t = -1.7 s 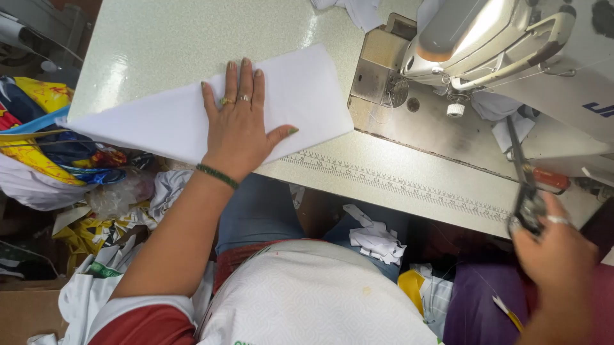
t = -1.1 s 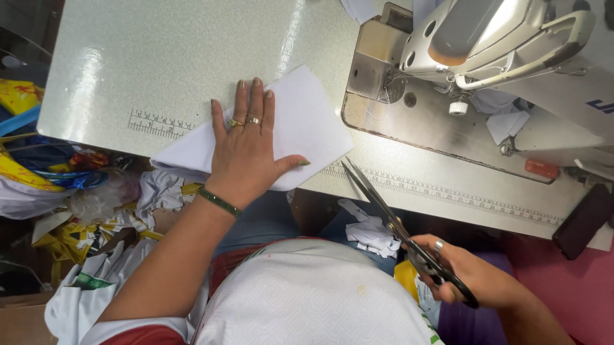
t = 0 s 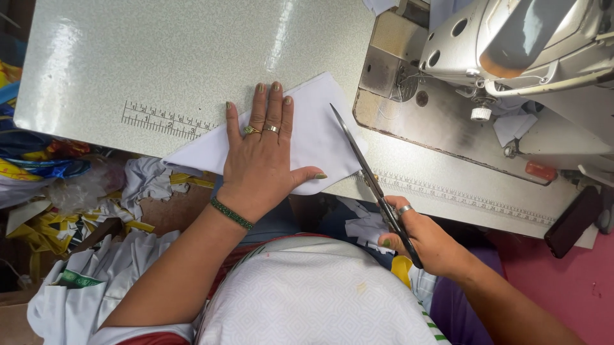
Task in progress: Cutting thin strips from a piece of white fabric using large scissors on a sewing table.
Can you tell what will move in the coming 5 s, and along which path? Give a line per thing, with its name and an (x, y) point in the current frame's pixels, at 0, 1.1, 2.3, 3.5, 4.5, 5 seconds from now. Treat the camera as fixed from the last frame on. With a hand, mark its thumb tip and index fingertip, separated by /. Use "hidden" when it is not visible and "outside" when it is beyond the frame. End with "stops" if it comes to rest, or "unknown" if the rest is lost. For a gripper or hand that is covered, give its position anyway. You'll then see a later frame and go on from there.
large black-handled scissors: (374, 184) (356, 155) (397, 223) (367, 180) (354, 155) (367, 121)
large white fabric piece: (283, 140) (273, 142) (270, 131) (276, 136) (273, 138) (261, 133)
left hand: (321, 174)/(289, 97) (321, 173)/(289, 97) (335, 153)/(306, 74) (338, 164)/(308, 83) (341, 166)/(307, 82) (333, 141)/(299, 67)
right hand: (378, 236)/(378, 205) (365, 199)/(367, 190) (422, 278)/(398, 252) (380, 231)/(371, 212) (362, 204)/(361, 191) (375, 170)/(378, 154)

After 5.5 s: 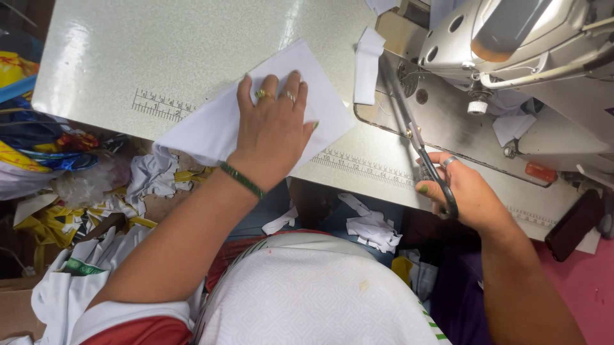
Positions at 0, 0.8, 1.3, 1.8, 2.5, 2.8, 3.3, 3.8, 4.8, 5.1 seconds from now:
large black-handled scissors: (414, 136) (366, 183) (362, 181) (351, 161) (330, 125) (329, 121) (417, 174) (395, 95) (409, 211) (363, 183)
large white fabric piece: (267, 113) (269, 114) (264, 115) (266, 116) (260, 114) (258, 115) (221, 70) (231, 90) (244, 91) (251, 101)
white fabric strip: (367, 65) (367, 65) (367, 65) (367, 65) (367, 65) (367, 65) (367, 65) (384, 7) hidden hidden
left hand: (313, 123)/(302, 84) (321, 154)/(293, 82) (322, 157)/(291, 83) (322, 159)/(294, 82) (323, 160)/(292, 82) (322, 159)/(292, 81) (340, 79)/outside (322, 127)/(299, 41) (294, 129)/(260, 59) (302, 151)/(265, 79)
right hand: (417, 184)/(421, 165) (370, 240)/(369, 207) (366, 236)/(371, 210) (355, 216)/(362, 192) (336, 175)/(339, 160) (335, 172)/(341, 157) (426, 210)/(413, 200) (397, 127)/(397, 137) (433, 266)/(422, 253) (372, 239)/(364, 211)

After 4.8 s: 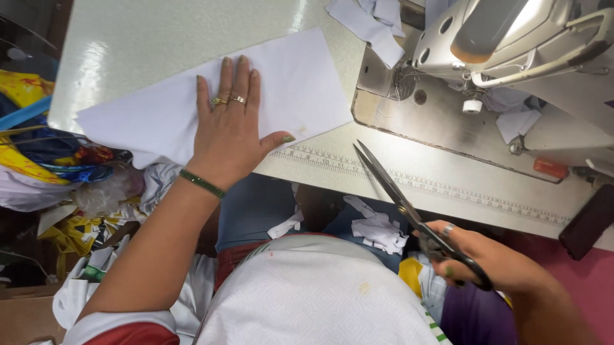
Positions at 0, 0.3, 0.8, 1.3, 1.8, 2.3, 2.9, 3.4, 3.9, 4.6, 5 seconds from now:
large black-handled scissors: (408, 213) (361, 185) (354, 183) (346, 165) (339, 143) (334, 122) (376, 181) (335, 176) (338, 173) (317, 143) (315, 139)
large white fabric piece: (240, 101) (247, 111) (245, 113) (243, 116) (241, 118) (237, 117) (211, 95) (229, 111) (229, 110) (231, 120) (229, 119)
left hand: (290, 135)/(254, 70) (299, 157)/(260, 88) (299, 162)/(260, 89) (299, 165)/(260, 90) (298, 165)/(258, 89) (299, 165)/(258, 88) (287, 125)/(233, 49) (304, 144)/(249, 74) (305, 147)/(250, 74) (311, 157)/(259, 84) (311, 158)/(259, 84)
right hand: (433, 267)/(423, 255) (371, 242)/(363, 214) (350, 239)/(358, 198) (348, 215)/(349, 196) (345, 189)/(341, 179) (344, 162)/(337, 159) (411, 230)/(385, 222) (343, 230)/(344, 199) (348, 222)/(345, 208) (329, 186)/(324, 177) (325, 181)/(326, 177)

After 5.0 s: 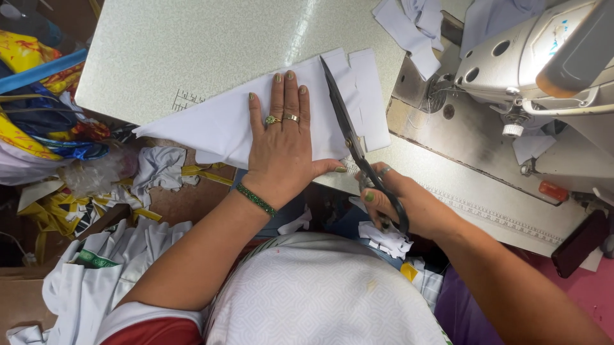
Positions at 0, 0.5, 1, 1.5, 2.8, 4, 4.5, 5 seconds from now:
large black-handled scissors: (355, 149) (369, 131) (460, 184) (458, 183) (398, 155) (399, 217) (394, 202) (393, 191)
large white fabric piece: (264, 117) (229, 93) (217, 75) (217, 75) (291, 96) (305, 130) (311, 142) (313, 149)
white fabric strip: (369, 100) (369, 100) (412, 91) (441, 41) stops
white fabric strip: hidden (347, 83) (386, 79) hidden hidden hidden hidden hidden
left hand: (343, 165)/(303, 85) (336, 139)/(305, 53) (386, 63)/(385, 61) outside (338, 131)/(309, 73) (362, 170)/(348, 95) (364, 184)/(351, 109) (364, 195)/(356, 120)
right hand: (364, 192)/(359, 186) (381, 179)/(376, 170) (436, 223)/(469, 192) (431, 216)/(476, 192) (393, 209)/(413, 170) (394, 264)/(396, 235) (388, 249)/(391, 216) (389, 240)/(388, 211)

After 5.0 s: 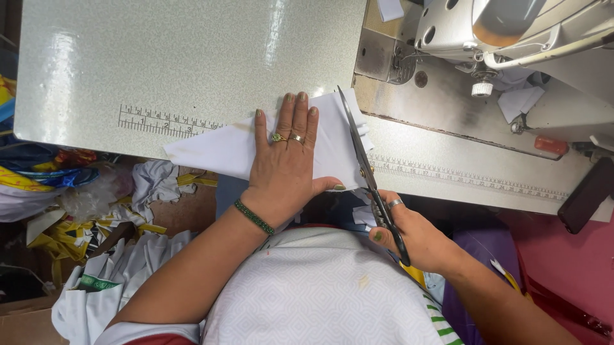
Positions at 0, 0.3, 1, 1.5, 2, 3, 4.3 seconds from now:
large black-handled scissors: (368, 176) (369, 176) (402, 193) (396, 213) (357, 181) (344, 152) (388, 145)
large white fabric piece: (280, 145) (279, 145) (240, 112) (242, 100) (259, 113) (257, 117) (236, 102)
curled white fabric trimming: hidden hidden (392, 134) (449, 145) stops
left hand: (339, 184)/(315, 108) (339, 186)/(316, 109) (320, 135)/(283, 56) (310, 132)/(258, 67) (324, 147)/(277, 87) (328, 156)/(278, 87) (296, 120)/(246, 59)
right hand: (369, 228)/(369, 197) (369, 228)/(369, 207) (410, 239)/(392, 224) (426, 270)/(396, 240) (357, 238)/(358, 191) (355, 200)/(349, 190) (423, 195)/(423, 190)

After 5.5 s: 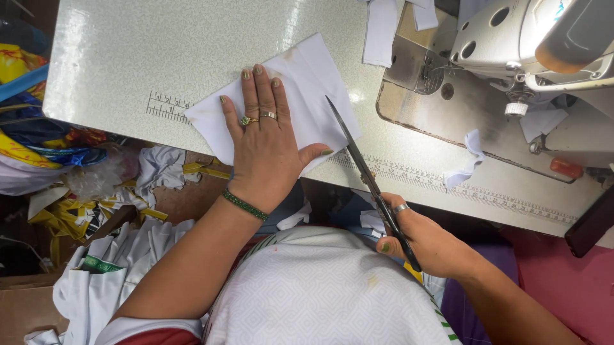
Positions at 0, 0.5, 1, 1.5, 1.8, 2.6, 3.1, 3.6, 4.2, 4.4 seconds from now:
large black-handled scissors: (369, 180) (363, 174) (359, 165) (353, 150) (347, 135) (423, 125) (415, 212) (377, 198) (369, 189) (364, 179)
large white fabric piece: (278, 105) (280, 114) (285, 119) (282, 121) (280, 122) (270, 96) (281, 109) (296, 105) (296, 113) (301, 119)
left hand: (328, 148)/(275, 79) (335, 157)/(282, 84) (338, 161)/(287, 90) (337, 165)/(289, 93) (338, 166)/(289, 93) (274, 109)/(275, 114) (311, 134)/(307, 108) (339, 152)/(302, 89) (341, 165)/(304, 94) (344, 170)/(310, 100)
right hand: (375, 238)/(374, 200) (374, 231)/(363, 200) (367, 214)/(362, 199) (361, 202)/(355, 182) (348, 186)/(353, 167) (417, 182)/(422, 150) (435, 272)/(421, 240) (382, 257)/(379, 214) (377, 245)/(374, 212) (363, 235)/(367, 204)

